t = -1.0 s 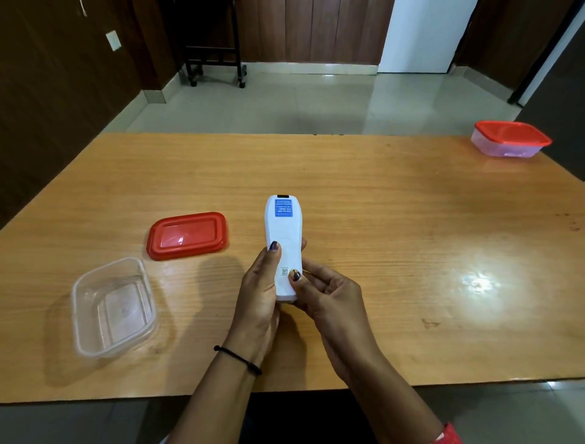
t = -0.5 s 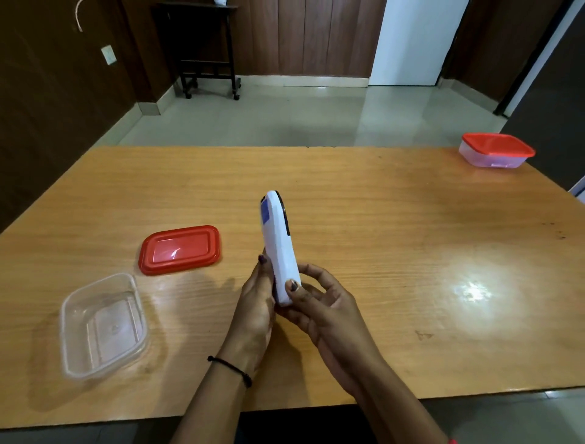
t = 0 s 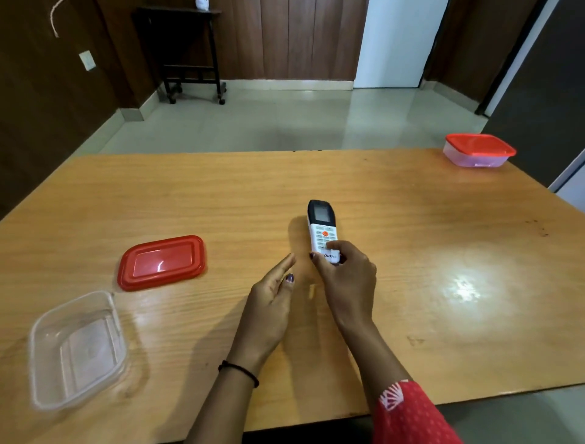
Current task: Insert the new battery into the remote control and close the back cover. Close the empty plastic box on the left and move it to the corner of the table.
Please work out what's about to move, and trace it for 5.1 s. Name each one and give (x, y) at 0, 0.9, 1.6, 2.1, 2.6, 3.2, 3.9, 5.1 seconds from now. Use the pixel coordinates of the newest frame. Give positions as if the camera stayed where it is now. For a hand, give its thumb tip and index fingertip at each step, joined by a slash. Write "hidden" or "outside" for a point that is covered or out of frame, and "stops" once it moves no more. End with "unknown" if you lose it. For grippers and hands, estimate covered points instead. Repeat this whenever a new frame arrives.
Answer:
red plastic lid: (162, 262) (162, 262) (200, 310) (186, 316) (209, 296) (199, 319) outside outside
clear plastic box: (79, 351) hidden (139, 334) hidden hidden hidden hidden outside
left hand: (292, 274)/(293, 249) (77, 293)/(85, 265) (120, 318)/(118, 287) (157, 288)/(156, 278) (188, 278)/(181, 263) (161, 264)/(167, 321) outside outside
right hand: (314, 251)/(325, 245) (177, 283)/(185, 233) (241, 283)/(231, 311) (231, 291)/(223, 299) (271, 255)/(263, 306) (264, 266)/(260, 322) (79, 362)/(70, 371) (103, 347)/(94, 342)

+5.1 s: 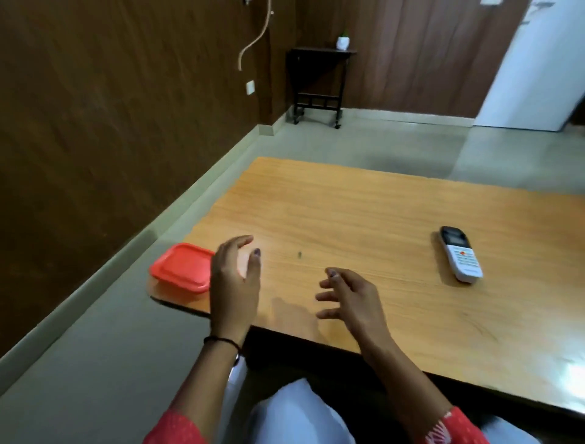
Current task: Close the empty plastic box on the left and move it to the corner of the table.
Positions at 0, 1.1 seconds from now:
left hand: (254, 253)/(253, 239) (443, 280)/(425, 260)
right hand: (332, 275)/(322, 271) (461, 262)/(484, 247)

